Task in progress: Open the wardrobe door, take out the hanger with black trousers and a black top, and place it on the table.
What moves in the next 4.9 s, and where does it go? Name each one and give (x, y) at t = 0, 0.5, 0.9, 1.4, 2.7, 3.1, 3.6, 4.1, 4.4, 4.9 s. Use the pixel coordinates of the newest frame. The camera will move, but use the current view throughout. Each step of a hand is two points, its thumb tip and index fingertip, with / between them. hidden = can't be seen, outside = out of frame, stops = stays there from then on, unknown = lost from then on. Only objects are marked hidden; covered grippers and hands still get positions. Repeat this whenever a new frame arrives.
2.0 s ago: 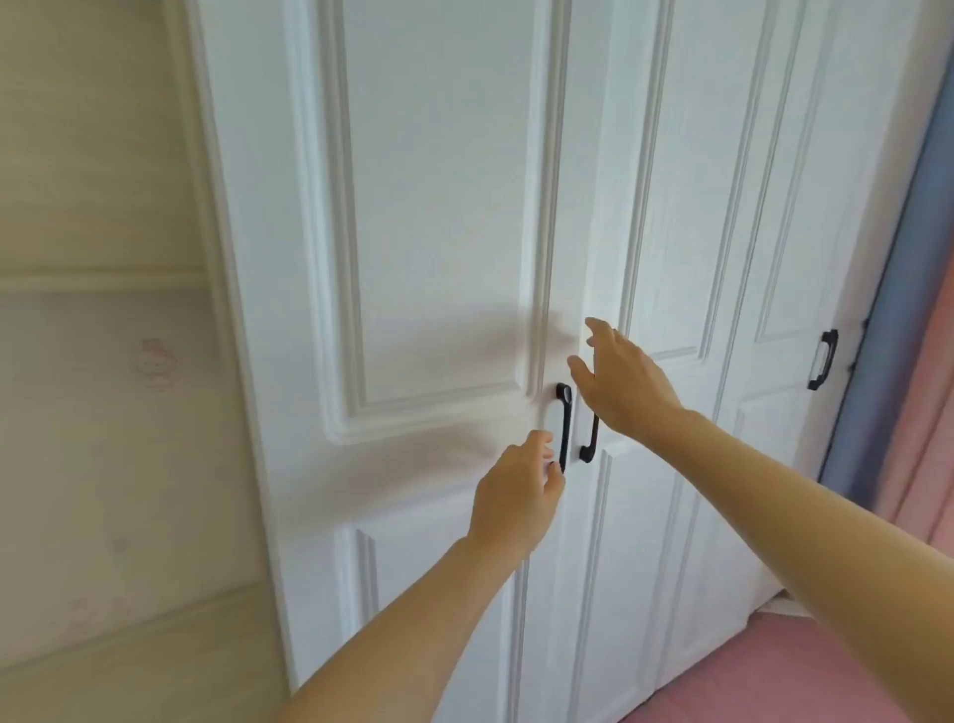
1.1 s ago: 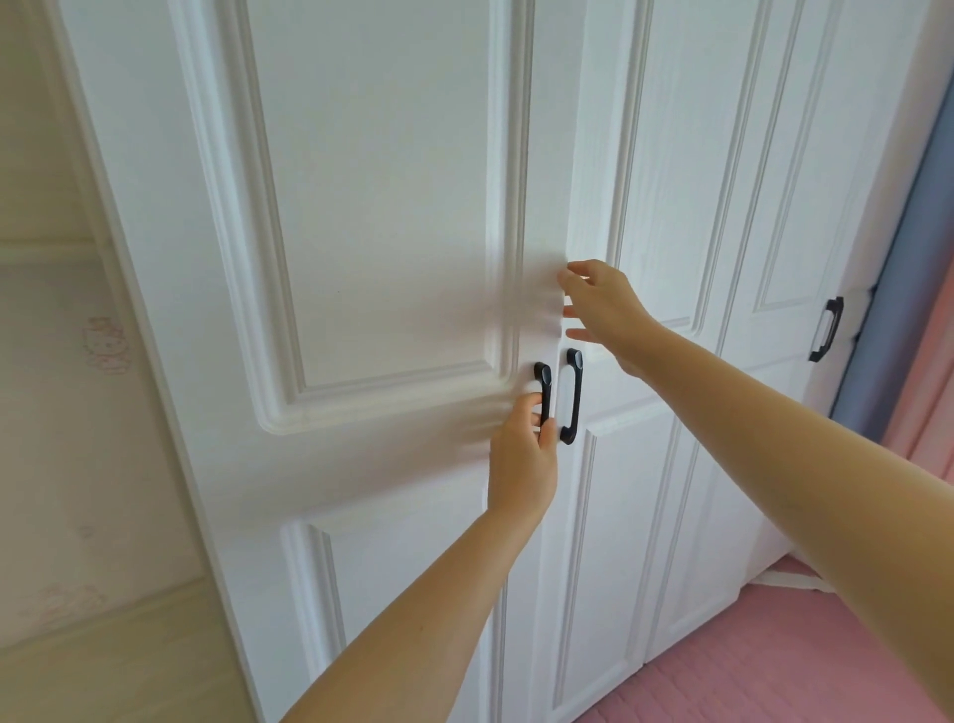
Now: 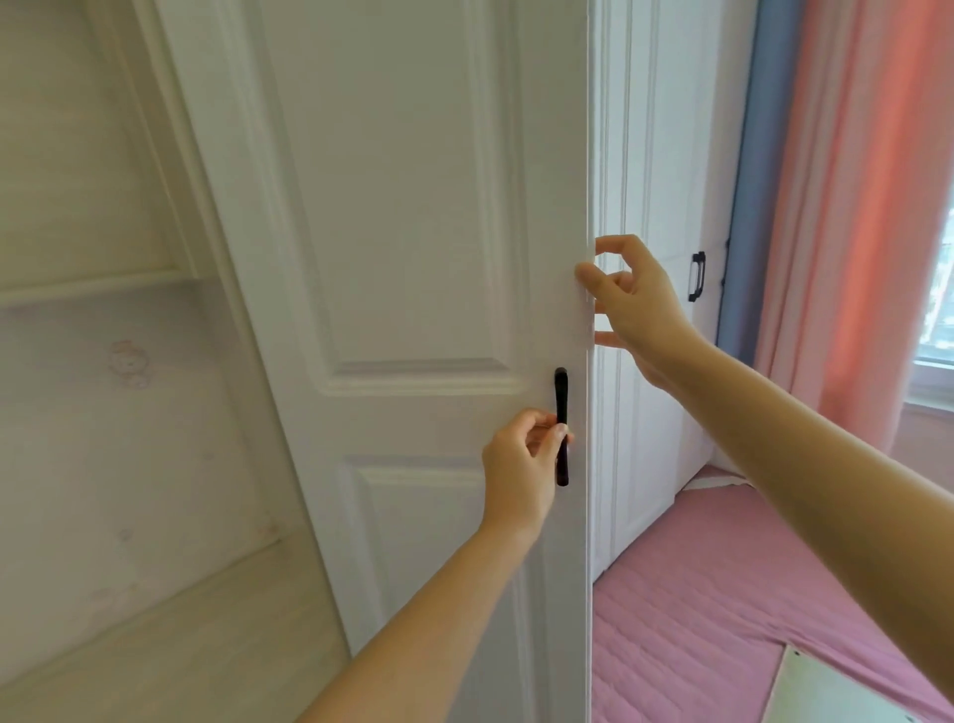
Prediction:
white wardrobe door: (425, 328) (399, 367) (370, 378) (320, 401) (29, 374) stops
black trousers on blue hanger: hidden hidden hidden hidden (376, 618) (376, 618) (376, 618) (351, 574) (351, 565) (342, 524)
black top on pink hanger: hidden hidden hidden hidden (411, 460) (411, 460) (411, 460) (411, 460) (411, 460) (418, 416)
left hand: (557, 427)/(566, 433) (490, 551)/(494, 534) (480, 612)/(407, 542) (358, 692)/(298, 623) (503, 569)/(479, 495) (439, 449)/(423, 399) (374, 411)/(360, 389) (354, 399)/(338, 387) (361, 387)/(349, 385) (343, 367)/(335, 365)
right hand: (580, 263)/(582, 252) (510, 314)/(520, 267) (433, 380)/(419, 295) (281, 456)/(270, 305) (557, 481)/(532, 414) (506, 420)/(490, 378) (391, 384)/(388, 363) (366, 396)/(370, 379) (394, 389)/(398, 376) (392, 359)/(385, 355)

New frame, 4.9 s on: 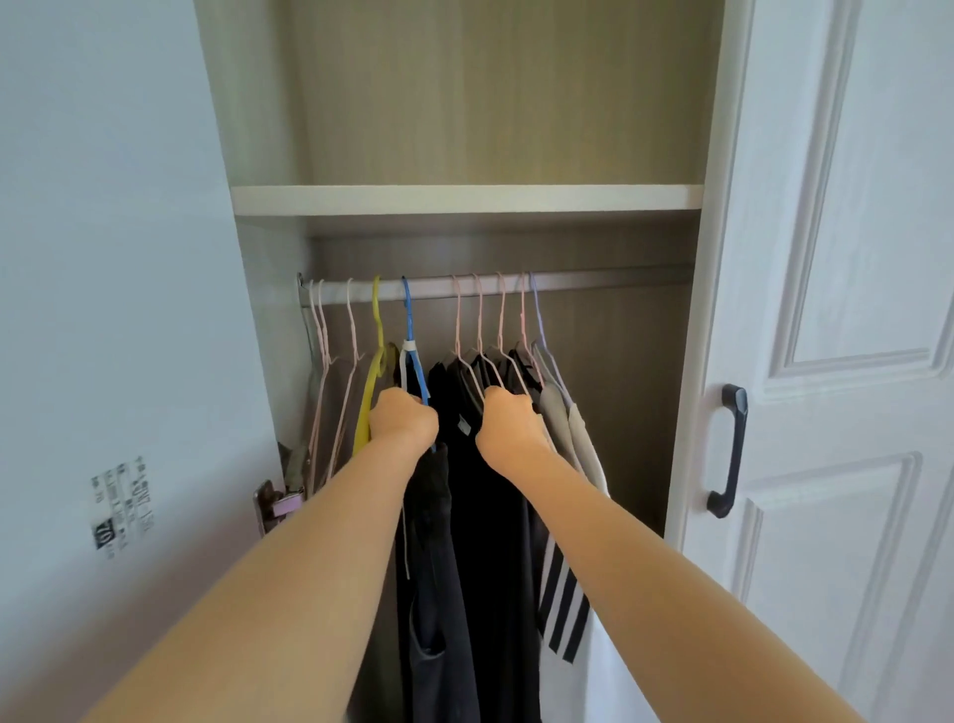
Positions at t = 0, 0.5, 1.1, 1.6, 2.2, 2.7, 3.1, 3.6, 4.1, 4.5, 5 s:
black trousers on blue hanger: (432, 581) (436, 571) (453, 565) (477, 591) (528, 701) outside outside outside outside hidden hidden
black top on pink hanger: (492, 552) (494, 525) (499, 523) (535, 566) outside hidden hidden hidden hidden hidden hidden
left hand: (428, 419)/(421, 411) (425, 363)/(432, 363) (421, 333)/(429, 335) (445, 361)/(460, 351) (464, 437)/(472, 415) unknown
right hand: (493, 426)/(486, 416) (482, 397)/(471, 385) (489, 371)/(475, 361) (523, 394)/(501, 378) (648, 435)/(604, 419) unknown

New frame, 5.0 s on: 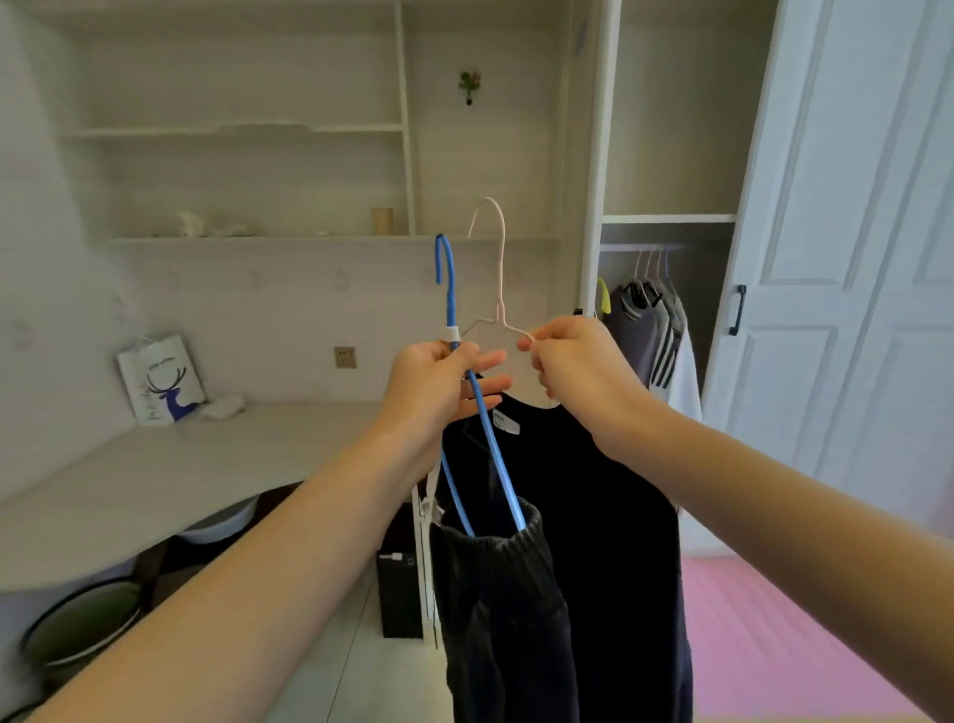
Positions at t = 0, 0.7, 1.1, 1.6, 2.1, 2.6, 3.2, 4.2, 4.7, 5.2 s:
black trousers on blue hanger: (504, 619) (312, 587) (227, 548) (159, 530) (155, 455) (161, 430) (127, 408) (146, 432) (158, 477) (157, 496)
black top on pink hanger: (604, 552) (406, 480) (329, 478) (237, 469) (187, 421) (269, 368) (236, 351) (150, 422) (169, 475) (181, 494)
left hand: (472, 345)/(483, 349) (300, 372)/(319, 373) (216, 376)/(233, 376) (153, 374)/(155, 370) (134, 358)/(143, 352) (45, 380)/(29, 376) (33, 362)/(25, 374) (80, 387)/(74, 395) (94, 432)/(95, 433) (94, 450)/(95, 450)
right hand: (541, 350)/(516, 351) (322, 376)/(307, 382) (221, 382)/(234, 385) (191, 400)/(213, 406) (171, 360)/(184, 361) (159, 341)/(168, 344) (137, 327)/(145, 330) (152, 367)/(157, 369) (163, 411)/(171, 414) (187, 426)/(186, 428)

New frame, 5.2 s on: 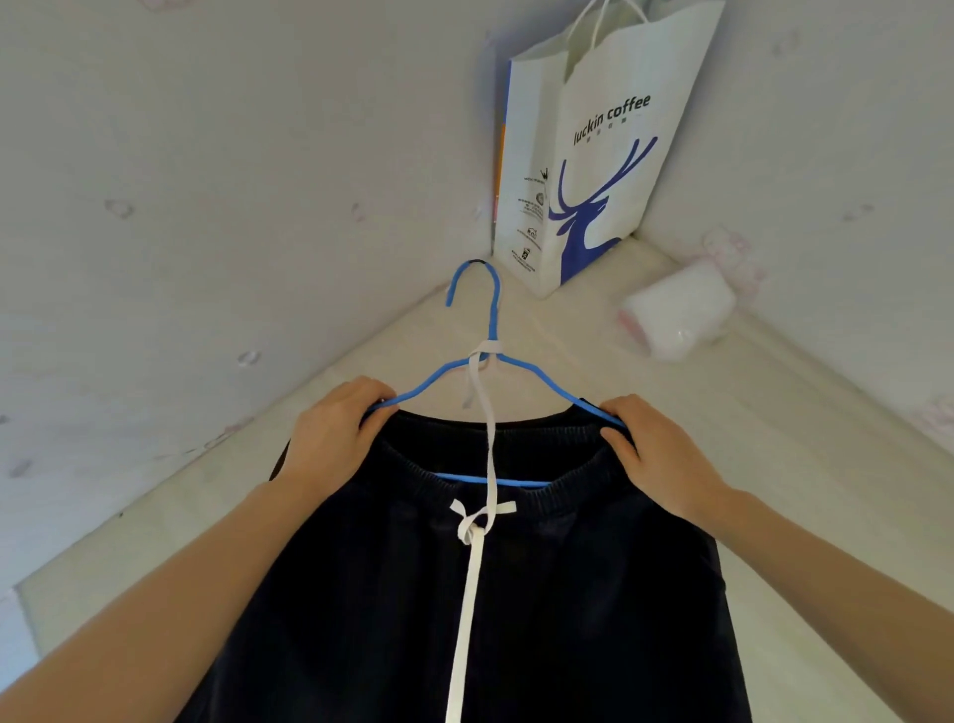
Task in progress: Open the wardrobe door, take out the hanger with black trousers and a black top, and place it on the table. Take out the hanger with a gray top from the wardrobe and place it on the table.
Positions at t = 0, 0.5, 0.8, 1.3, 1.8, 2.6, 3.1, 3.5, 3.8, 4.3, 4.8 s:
black trousers on blue hanger: (477, 596) (485, 533) (491, 519) (498, 526) (463, 568) (463, 568) (463, 568) (463, 568) (463, 568) hidden hidden
black top on pink hanger: (514, 426) (518, 354) (523, 355) (525, 361) outside outside outside outside outside hidden hidden
left hand: (388, 406)/(391, 404) (401, 320)/(398, 324) (416, 317)/(411, 321) (411, 342)/(402, 334) (436, 451)/(428, 409) outside/(547, 721) outside unknown
right hand: (603, 428)/(595, 413) (599, 333)/(595, 326) (598, 333)/(601, 332) (594, 352)/(597, 333) (582, 454)/(595, 403) outside outside unknown

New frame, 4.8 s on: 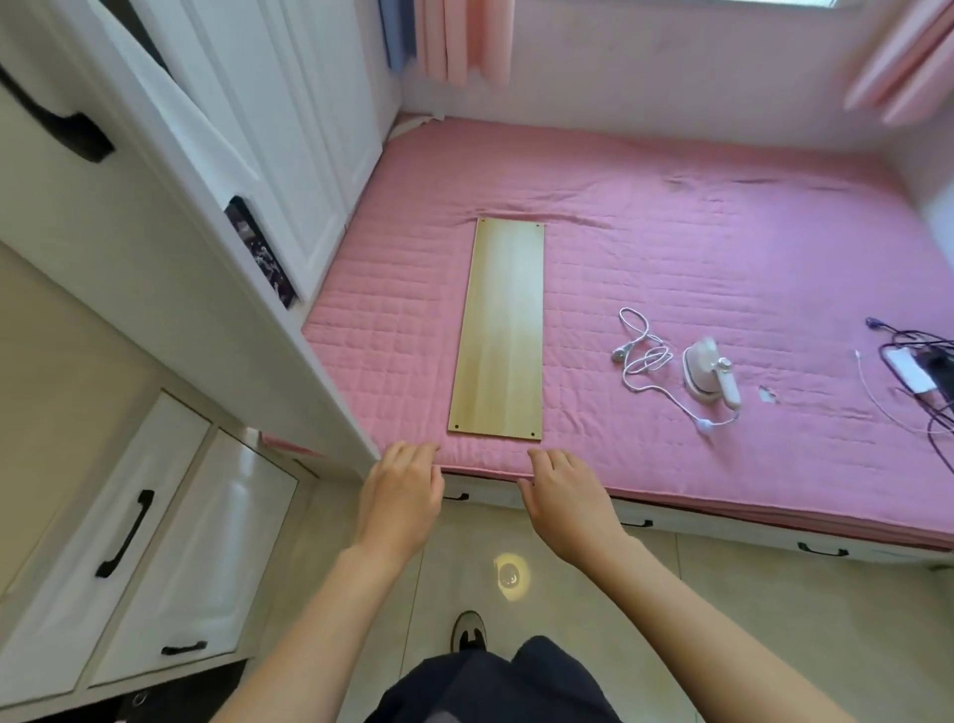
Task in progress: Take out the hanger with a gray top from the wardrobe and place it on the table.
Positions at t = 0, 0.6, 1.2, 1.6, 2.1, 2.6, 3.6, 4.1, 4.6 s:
dark gray printed top on pink hanger: hidden (40, 114) (40, 114) (40, 114) (40, 114) (56, 116) outside (41, 105) (204, 107)
light gray striped-sleeve top on pink hanger: hidden (66, 47) (66, 47) (66, 47) (66, 47) (71, 76) (20, 64) (88, 36) (236, 25)
left hand: (432, 471)/(435, 453) (409, 332)/(404, 321) (287, 217)/(271, 207) (80, 20)/(48, 9) outside outside outside outside outside
right hand: (525, 481)/(533, 466) (474, 313)/(475, 302) (362, 189)/(357, 183) (211, 71)/(202, 62) outside outside outside outside outside

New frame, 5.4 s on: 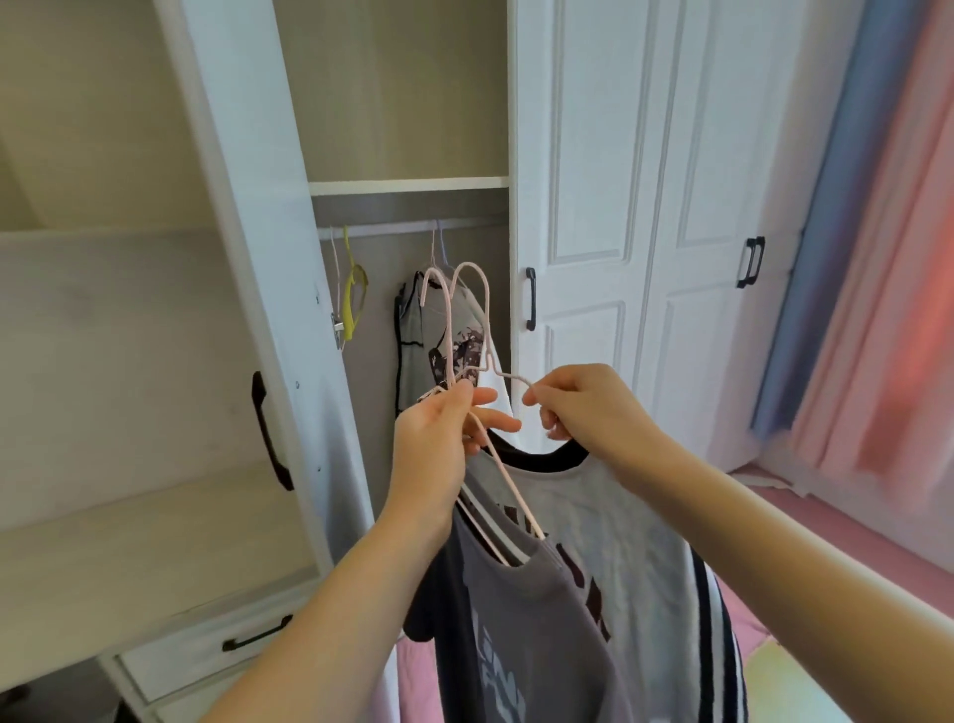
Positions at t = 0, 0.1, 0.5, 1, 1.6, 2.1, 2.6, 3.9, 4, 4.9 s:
dark gray printed top on pink hanger: (522, 641) hidden hidden hidden hidden hidden hidden hidden hidden outside
light gray striped-sleeve top on pink hanger: (634, 581) (637, 631) outside hidden hidden hidden outside hidden hidden outside
left hand: (460, 377)/(497, 394) (450, 399)/(491, 416) (352, 553)/(411, 577) outside outside unknown
right hand: (538, 390)/(523, 405) (542, 398)/(522, 414) (462, 491)/(443, 511) outside outside outside unknown

